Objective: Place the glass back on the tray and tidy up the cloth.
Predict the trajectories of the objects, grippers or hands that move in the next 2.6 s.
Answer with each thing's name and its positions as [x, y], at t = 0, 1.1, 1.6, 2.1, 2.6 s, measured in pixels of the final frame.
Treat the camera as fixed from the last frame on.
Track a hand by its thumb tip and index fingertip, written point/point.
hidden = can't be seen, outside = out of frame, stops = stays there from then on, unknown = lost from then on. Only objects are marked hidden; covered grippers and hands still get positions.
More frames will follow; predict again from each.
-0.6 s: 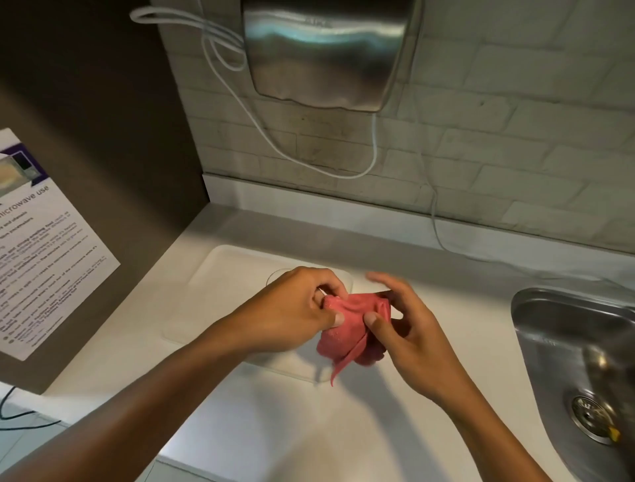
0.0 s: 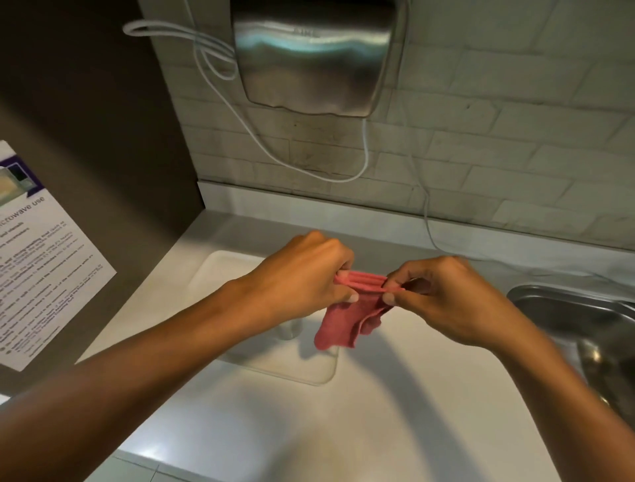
pink cloth: [350, 308] [379, 390] [366, 364] [365, 344] [365, 344]
left hand: [353, 297]/[329, 286] [358, 368]/[354, 365] [348, 316]/[351, 314] [340, 300]/[347, 296] [368, 353]/[362, 327]
right hand: [385, 295]/[386, 298] [404, 376]/[400, 374] [394, 325]/[387, 331] [384, 306]/[380, 306] [362, 335]/[367, 328]

